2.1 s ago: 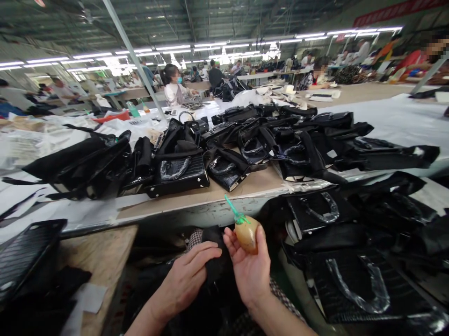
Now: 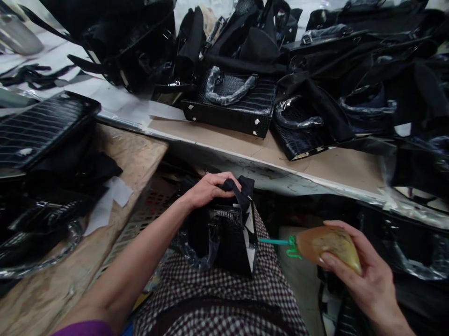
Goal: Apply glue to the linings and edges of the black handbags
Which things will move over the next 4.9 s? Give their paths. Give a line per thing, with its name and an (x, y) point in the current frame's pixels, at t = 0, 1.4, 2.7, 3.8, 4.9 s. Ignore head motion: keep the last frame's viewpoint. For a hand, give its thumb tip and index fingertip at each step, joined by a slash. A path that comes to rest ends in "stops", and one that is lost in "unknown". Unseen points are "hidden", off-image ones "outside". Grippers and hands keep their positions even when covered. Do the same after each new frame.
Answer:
glue bottle with green nozzle: (324, 246) (316, 257) (381, 293) (291, 230) (293, 241)
black crocodile-pattern handbag: (217, 231) (220, 229) (182, 245) (185, 244) (191, 244)
left hand: (238, 195)/(239, 195) (241, 197)/(241, 195) (185, 262)/(212, 267) (207, 272)/(216, 282) (207, 278)/(216, 287)
right hand: (322, 250)/(328, 227) (311, 259)/(319, 239) (394, 299)/(377, 270) (287, 233)/(294, 216) (291, 240)/(297, 226)

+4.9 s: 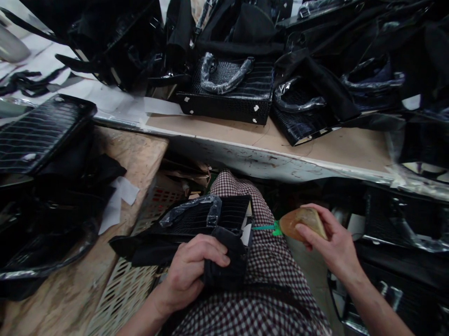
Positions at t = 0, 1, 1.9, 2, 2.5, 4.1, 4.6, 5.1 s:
glue bottle with green nozzle: (300, 225) (304, 235) (320, 253) (332, 259) (406, 293) outside (380, 247) (400, 258)
black crocodile-pattern handbag: (200, 233) (202, 232) (199, 234) (198, 236) (190, 229) outside (314, 268) (274, 251)
left hand: (219, 263)/(228, 271) (221, 264)/(226, 266) (211, 249)/(223, 256) (210, 246)/(222, 250) (193, 207)/(196, 212) unknown
right hand: (297, 224)/(303, 210) (300, 234)/(306, 220) (330, 257)/(314, 243) (347, 265)/(324, 241) (422, 302)/(374, 264) outside/(427, 317) (431, 256)/(342, 244) outside/(375, 241)

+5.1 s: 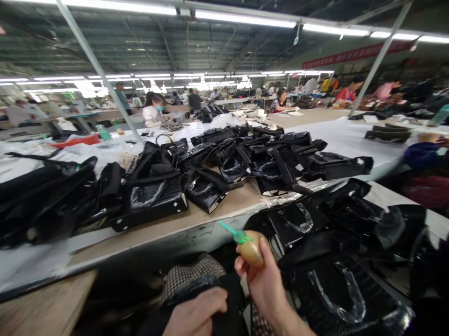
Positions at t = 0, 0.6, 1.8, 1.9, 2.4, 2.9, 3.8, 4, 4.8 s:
glue bottle with green nozzle: (251, 248) (282, 269) (271, 293) (274, 297) (278, 301) (280, 295) (271, 282) (275, 294) (274, 271)
black crocodile-pattern handbag: (211, 304) (185, 318) (198, 314) (198, 315) (199, 310) (197, 308) (198, 309) (198, 309) (168, 335)
right hand: (263, 238)/(244, 248) (281, 268)/(279, 249) (272, 301)/(265, 272) (274, 305)/(266, 275) (279, 310)/(273, 279) (276, 290)/(274, 274) (270, 289)/(267, 264) (275, 300)/(270, 273) (273, 269)/(272, 256)

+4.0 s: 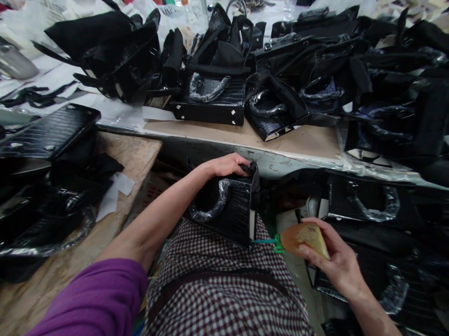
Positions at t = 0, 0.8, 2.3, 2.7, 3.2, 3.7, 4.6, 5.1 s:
glue bottle with green nozzle: (302, 241) (311, 226) (295, 223) (293, 218) (302, 224) (290, 220) (290, 223) (294, 236)
black crocodile-pattern handbag: (227, 207) (205, 215) (203, 219) (202, 220) (200, 224) stops
left hand: (248, 178)/(252, 178) (206, 205)/(219, 205) (207, 223)/(220, 222) (207, 224)/(219, 223) (208, 240)/(218, 237) (208, 243)/(217, 242) stops
right hand: (301, 245)/(305, 224) (313, 224)/(314, 213) (294, 224)/(298, 210) (291, 218)/(298, 207) (301, 222)/(305, 213) (286, 220)/(292, 208) (287, 221)/(294, 211) (291, 233)/(294, 221)

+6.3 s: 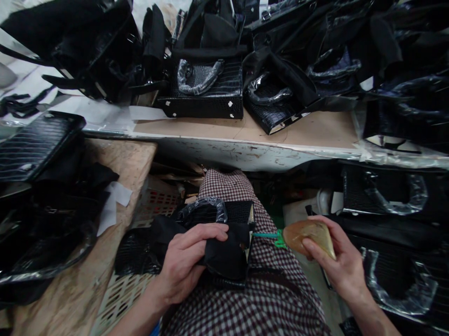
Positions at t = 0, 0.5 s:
right hand: (305, 238)/(310, 222) (297, 233)/(306, 217)

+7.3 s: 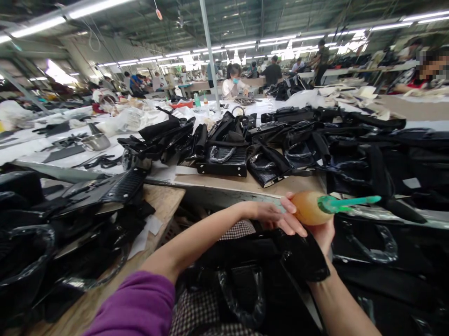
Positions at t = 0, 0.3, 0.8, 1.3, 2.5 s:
glue bottle with green nozzle: (311, 207) (318, 211) (287, 201) (323, 216) (303, 245)
black crocodile-pattern handbag: (253, 285) (270, 284) (236, 275) (227, 270) (229, 262)
left hand: (283, 211)/(282, 218) (255, 264)/(254, 235) (272, 264)/(290, 262) (230, 225)/(237, 223) (241, 220)/(244, 225)
right hand: (327, 205)/(295, 199) (335, 211)/(303, 203) (303, 191)/(284, 211) (335, 211)/(318, 207) (298, 245)/(306, 234)

